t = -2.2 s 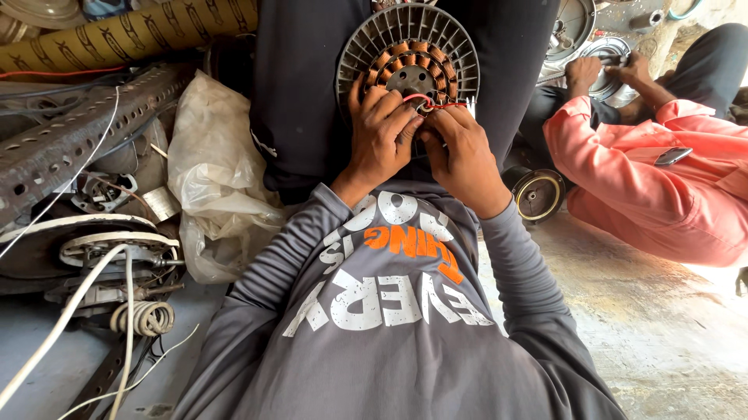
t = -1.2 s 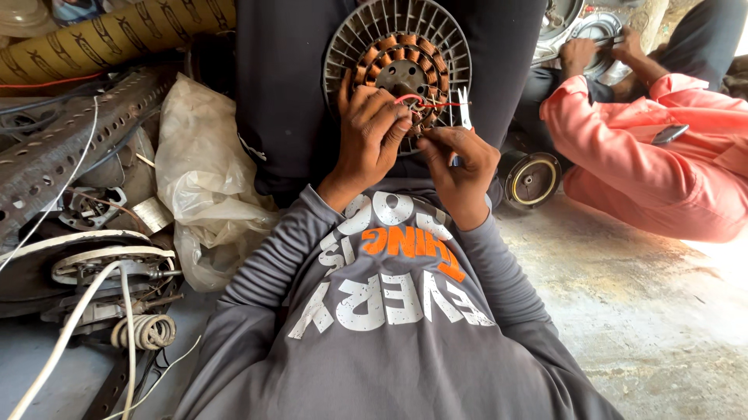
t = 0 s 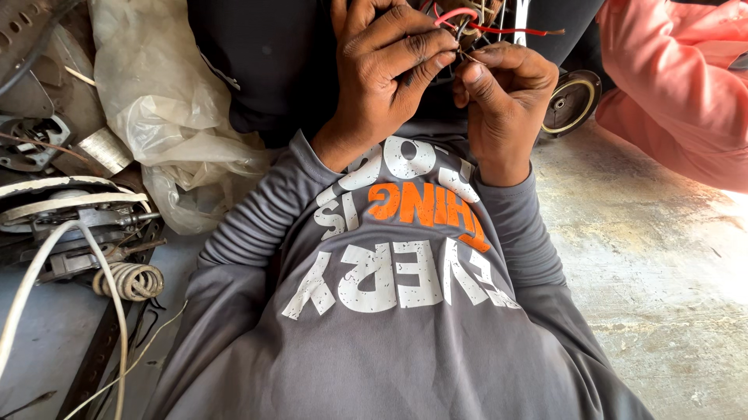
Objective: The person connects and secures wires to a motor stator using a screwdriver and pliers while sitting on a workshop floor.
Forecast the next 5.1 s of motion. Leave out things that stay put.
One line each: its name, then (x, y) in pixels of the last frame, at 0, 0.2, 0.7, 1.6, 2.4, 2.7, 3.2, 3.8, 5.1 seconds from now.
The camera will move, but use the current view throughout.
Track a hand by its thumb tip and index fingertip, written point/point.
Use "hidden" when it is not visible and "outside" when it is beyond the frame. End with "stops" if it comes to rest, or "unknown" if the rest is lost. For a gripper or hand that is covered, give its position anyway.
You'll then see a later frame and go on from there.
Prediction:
thin stator lead wires: (463, 54) (464, 52) (469, 45) (474, 37) (472, 47) (471, 48) (476, 45) (483, 49) (456, 60)
left hand: (456, 54)/(453, 40) (455, 52)/(453, 39) (464, 59)/(460, 42) (464, 47)/(463, 40) (463, 43)/(466, 26) (462, 40)/(463, 35) (461, 35)/(462, 32) (478, 61)/(480, 35) (451, 80)/(450, 51)
right hand: (472, 72)/(479, 61) (476, 73)/(481, 60) (479, 65)/(485, 55) (494, 51)/(489, 39) (487, 54)/(490, 48) (485, 60)/(487, 54) (487, 61)/(500, 41) (462, 59)/(476, 54) (460, 74)/(460, 58)

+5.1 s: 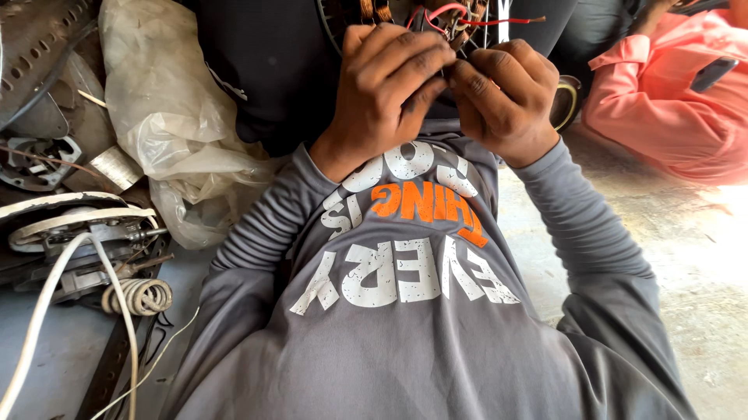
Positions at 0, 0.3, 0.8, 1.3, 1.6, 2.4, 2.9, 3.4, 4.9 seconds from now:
thin stator lead wires: (452, 62) (450, 64) (444, 65) (447, 65) (445, 70) (450, 76) (452, 76) (456, 75) (457, 82)
left hand: (448, 80)/(446, 54) (442, 70)/(443, 56) (442, 71)/(439, 59) (441, 69)/(437, 60) (440, 73)/(438, 62) (441, 76)/(437, 69) (442, 77)/(441, 71) stops
right hand: (457, 75)/(456, 60) (455, 75)/(463, 72) (451, 76)/(460, 64) (445, 87)/(472, 56) (449, 81)/(451, 80) (463, 92)/(474, 80) (457, 98)/(473, 76) (460, 98)/(481, 72) (464, 103)/(478, 88)

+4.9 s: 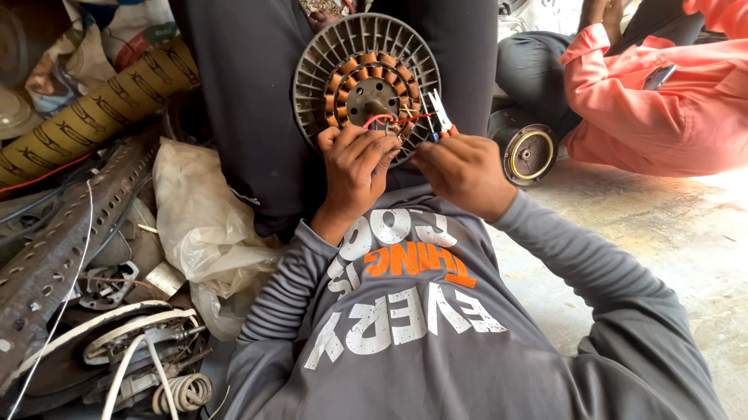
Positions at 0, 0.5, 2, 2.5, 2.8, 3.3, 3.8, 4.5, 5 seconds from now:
right hand: (415, 162)/(424, 150) (417, 157)/(421, 151) (419, 153)/(420, 148) (422, 153)/(426, 153) (427, 148)/(428, 158) (427, 144)/(421, 162) (419, 163)/(422, 157) (432, 149)/(428, 161) (435, 145)/(429, 160)

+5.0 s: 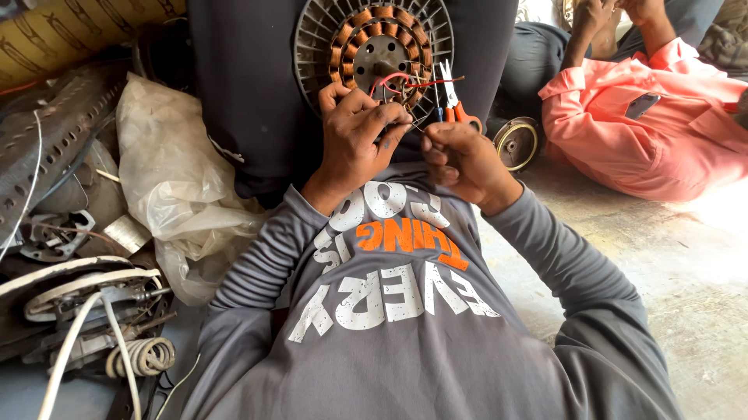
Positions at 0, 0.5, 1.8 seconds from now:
right hand: (437, 127)/(428, 142) (426, 141)/(428, 142) (423, 143)/(431, 129)

